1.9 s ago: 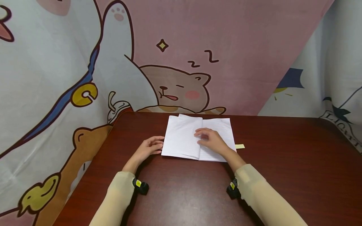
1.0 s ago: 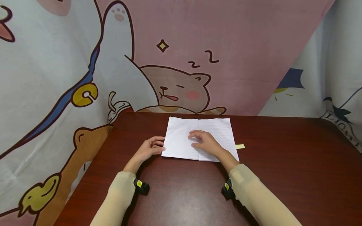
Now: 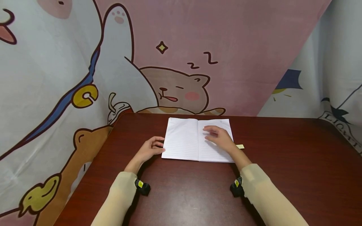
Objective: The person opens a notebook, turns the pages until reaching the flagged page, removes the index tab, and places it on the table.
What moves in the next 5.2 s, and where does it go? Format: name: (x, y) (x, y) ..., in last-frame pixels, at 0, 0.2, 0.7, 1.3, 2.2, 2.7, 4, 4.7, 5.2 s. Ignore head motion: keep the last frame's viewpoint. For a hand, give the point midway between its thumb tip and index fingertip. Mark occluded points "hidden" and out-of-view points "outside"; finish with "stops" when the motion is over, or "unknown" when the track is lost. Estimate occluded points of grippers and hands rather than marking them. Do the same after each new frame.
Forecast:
right hand: (208, 134) (213, 132) (220, 131) (226, 130) (231, 129) (231, 129) (231, 130) (233, 128) (234, 128)

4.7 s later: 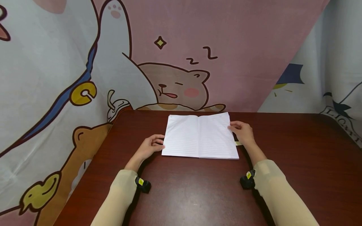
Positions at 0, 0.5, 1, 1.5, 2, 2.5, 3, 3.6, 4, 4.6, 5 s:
right hand: (233, 125) (234, 125) (229, 127) (224, 128) (222, 130) (218, 130) (215, 131) (212, 133) (210, 133) (208, 133) (206, 133)

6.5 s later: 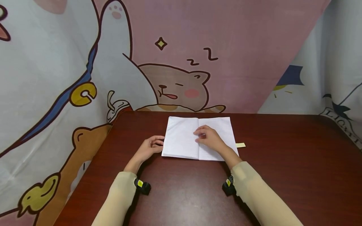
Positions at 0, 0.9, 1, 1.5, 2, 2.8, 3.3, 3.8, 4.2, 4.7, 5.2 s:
right hand: (199, 137) (199, 139) (199, 138) (202, 137) (217, 130) (231, 126) (232, 124) stops

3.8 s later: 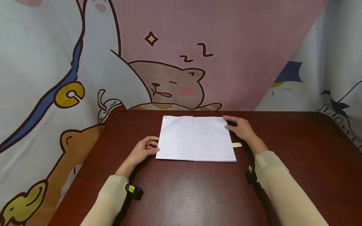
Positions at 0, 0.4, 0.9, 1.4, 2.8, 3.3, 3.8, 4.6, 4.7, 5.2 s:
right hand: (229, 121) (229, 121) (228, 121) (228, 121) (229, 123) (228, 125) (224, 126) (219, 127) (218, 127) (215, 129)

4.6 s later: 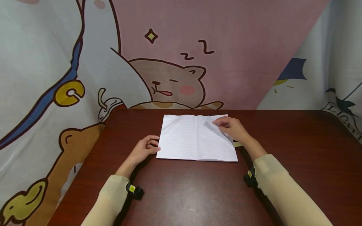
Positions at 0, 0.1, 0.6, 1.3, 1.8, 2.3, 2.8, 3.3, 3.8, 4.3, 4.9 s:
right hand: (221, 126) (220, 126) (217, 128) (212, 129) (207, 130) (201, 132) (195, 135) (194, 136) (196, 135) (202, 131) (216, 125)

